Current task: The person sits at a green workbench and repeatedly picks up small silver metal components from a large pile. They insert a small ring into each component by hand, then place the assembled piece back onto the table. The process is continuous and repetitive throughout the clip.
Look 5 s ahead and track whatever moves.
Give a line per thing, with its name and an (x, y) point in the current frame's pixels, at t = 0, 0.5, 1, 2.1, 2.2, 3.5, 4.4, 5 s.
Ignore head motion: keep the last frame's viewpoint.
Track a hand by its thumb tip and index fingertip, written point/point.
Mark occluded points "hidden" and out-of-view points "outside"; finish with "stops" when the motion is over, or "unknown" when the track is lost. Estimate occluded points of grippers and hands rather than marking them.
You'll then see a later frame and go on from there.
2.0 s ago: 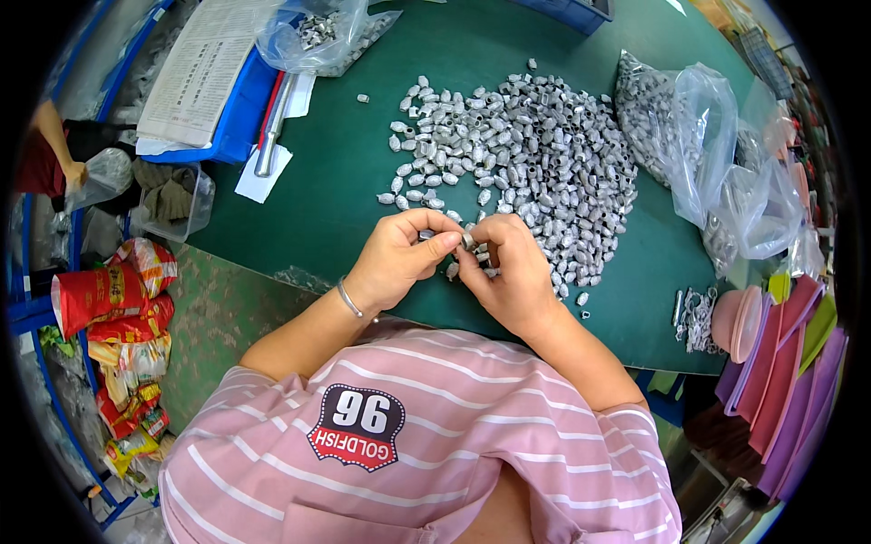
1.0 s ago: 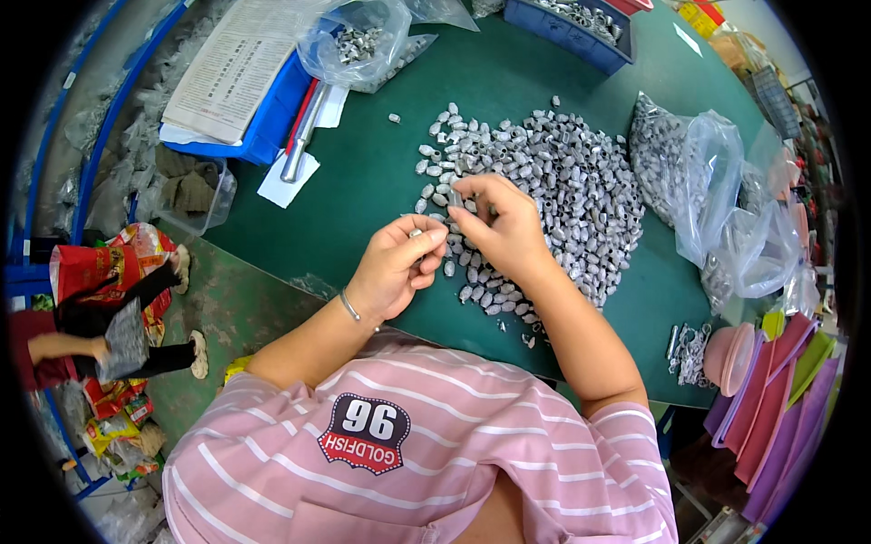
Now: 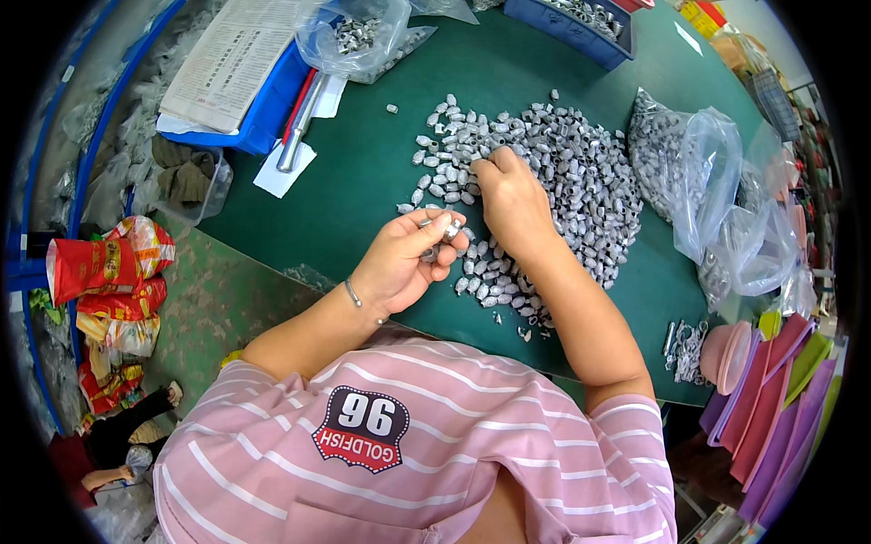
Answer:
silver oval metal bead: hidden (487, 228) (467, 229) (479, 241) (479, 240) hidden hidden hidden
silver oval metal bead: hidden hidden (487, 162) (498, 244) (499, 241) hidden hidden hidden
left hand: (444, 216)/(461, 220) (467, 231)/(475, 242) (465, 236)/(463, 218) (478, 253)/(479, 238) (478, 253)/(477, 235) (520, 266)/(524, 239) (480, 243)/(483, 224) (528, 263)/(536, 248)
right hand: (490, 185)/(485, 173) (495, 234)/(496, 226) (494, 176)/(495, 165) (494, 250)/(501, 232) (498, 250)/(503, 229) (519, 261)/(529, 238) (557, 274)/(564, 263) (539, 284)/(553, 266)

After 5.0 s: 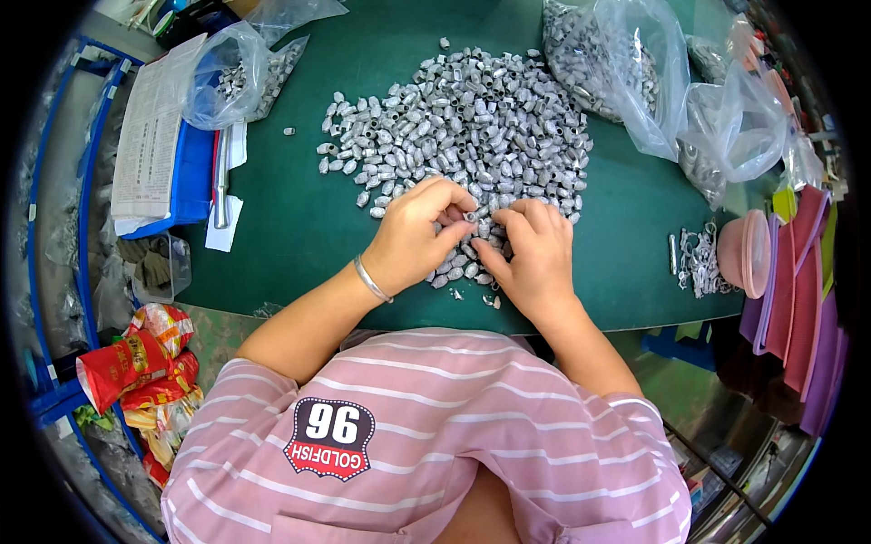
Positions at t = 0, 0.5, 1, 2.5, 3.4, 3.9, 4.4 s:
silver oval metal bead: (471, 216) (459, 222) (459, 239) hidden hidden hidden hidden
silver oval metal bead: hidden (475, 231) (489, 246) hidden hidden hidden hidden
small metal ring: hidden hidden hidden (561, 286) (561, 286) (540, 283) (514, 296)
left hand: (468, 228)/(467, 209) (456, 233)/(453, 211) (447, 248)/(458, 224) (477, 256)/(475, 252) (476, 258)/(478, 252) (497, 265)/(508, 255) (514, 311)/(522, 289)
right hand: (491, 244)/(498, 221) (478, 244)/(482, 228) (504, 246)/(489, 231) outside (578, 252)/(580, 243) (543, 292)/(552, 280) (526, 287)/(513, 286)

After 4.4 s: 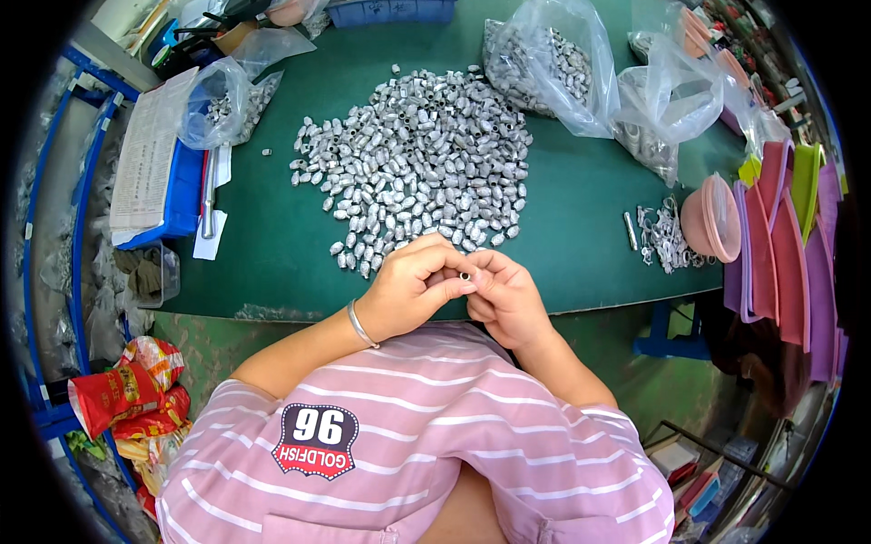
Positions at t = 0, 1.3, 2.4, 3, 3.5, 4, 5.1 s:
bunch of silver metal beads: hidden (449, 265) (428, 275) (442, 241) (428, 268) (414, 284) (420, 273)
silver oval metal bead: hidden (494, 241) (505, 263) (491, 223) (532, 242) (460, 262) (455, 281)
left hand: (466, 291)/(470, 269) (455, 278)/(449, 261) (431, 265)/(451, 256) (468, 218)/(478, 208) (422, 246)/(446, 242) (384, 250)/(431, 233) (378, 236)/(441, 225)
right hand: (475, 268)/(464, 269) (503, 246)/(500, 236) (510, 270)/(501, 256) (498, 233)/(494, 221) (545, 217)/(527, 230) (462, 271)/(464, 266) (425, 301)/(413, 278)

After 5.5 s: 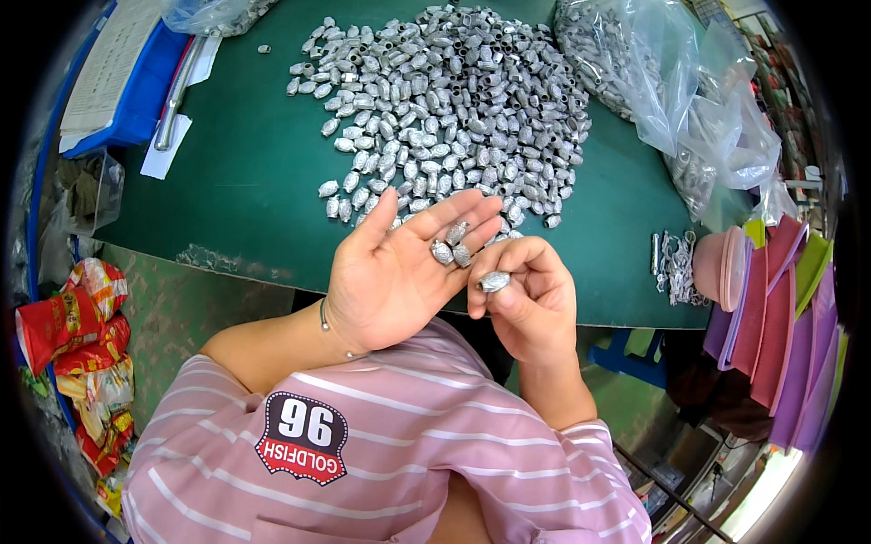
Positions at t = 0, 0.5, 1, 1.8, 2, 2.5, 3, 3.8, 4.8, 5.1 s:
bunch of silver metal beads: (453, 246) (465, 239) (462, 246) (413, 272) (416, 268) (416, 273) (438, 282) stops
silver oval metal bead: hidden hidden hidden hidden hidden hidden hidden hidden (513, 215) (518, 237)
left hand: (391, 185)/(480, 193) (384, 183)/(487, 199) (375, 177)/(482, 192) (396, 185)/(482, 191) (392, 183)/(479, 189) (393, 186)/(484, 196) (421, 209)/(491, 222) (438, 252)/(471, 283) (424, 239)/(464, 270) (427, 241)/(464, 274)
right hand: (504, 295)/(507, 267) (459, 276)/(460, 253) (465, 273)/(475, 249) (461, 246)/(475, 223) (474, 247)/(489, 232) (542, 238)/(528, 221) (593, 218)/(552, 184) (522, 252)/(534, 234) (506, 216)/(522, 206) (513, 237)/(533, 216)

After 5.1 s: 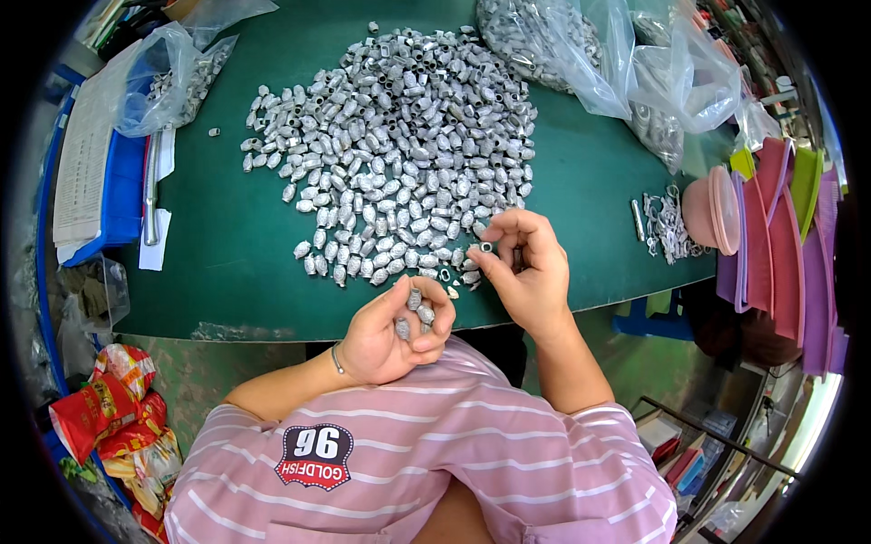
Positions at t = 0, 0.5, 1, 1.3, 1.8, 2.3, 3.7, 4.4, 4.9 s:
silver oval metal bead: (485, 248) (538, 256) hidden hidden hidden hidden hidden hidden hidden
silver oval metal bead: hidden hidden (483, 238) (505, 246) hidden hidden hidden hidden hidden
bunch of silver metal beads: hidden hidden hidden hidden hidden (519, 266) (517, 279) (494, 300) hidden
right hand: (481, 248)/(493, 223) (545, 222)/(534, 226) (490, 246)/(490, 233) (497, 259)/(504, 232) (519, 246)/(512, 244) (497, 275)/(501, 263) (530, 272)/(510, 258) (499, 304)/(488, 287) (507, 274)/(502, 269)

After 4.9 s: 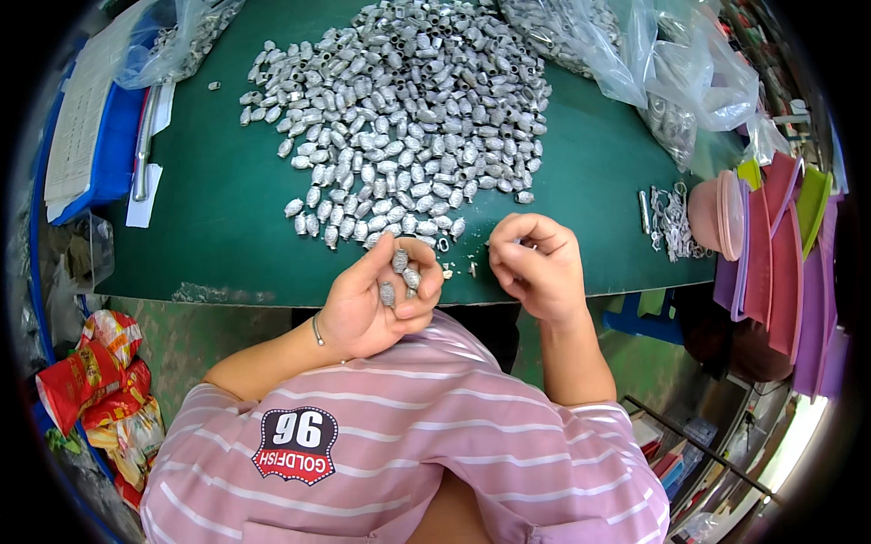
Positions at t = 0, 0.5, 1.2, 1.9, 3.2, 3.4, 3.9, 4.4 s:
bunch of silver metal beads: hidden hidden (510, 258) (487, 227) (496, 237) (525, 235) hidden hidden
right hand: (509, 249)/(504, 244) (470, 246)/(475, 236) (526, 233)/(508, 215) (457, 230)/(462, 218) (469, 247)/(474, 230) (549, 212)/(525, 211) (471, 223)/(470, 209) (455, 236)/(467, 225)

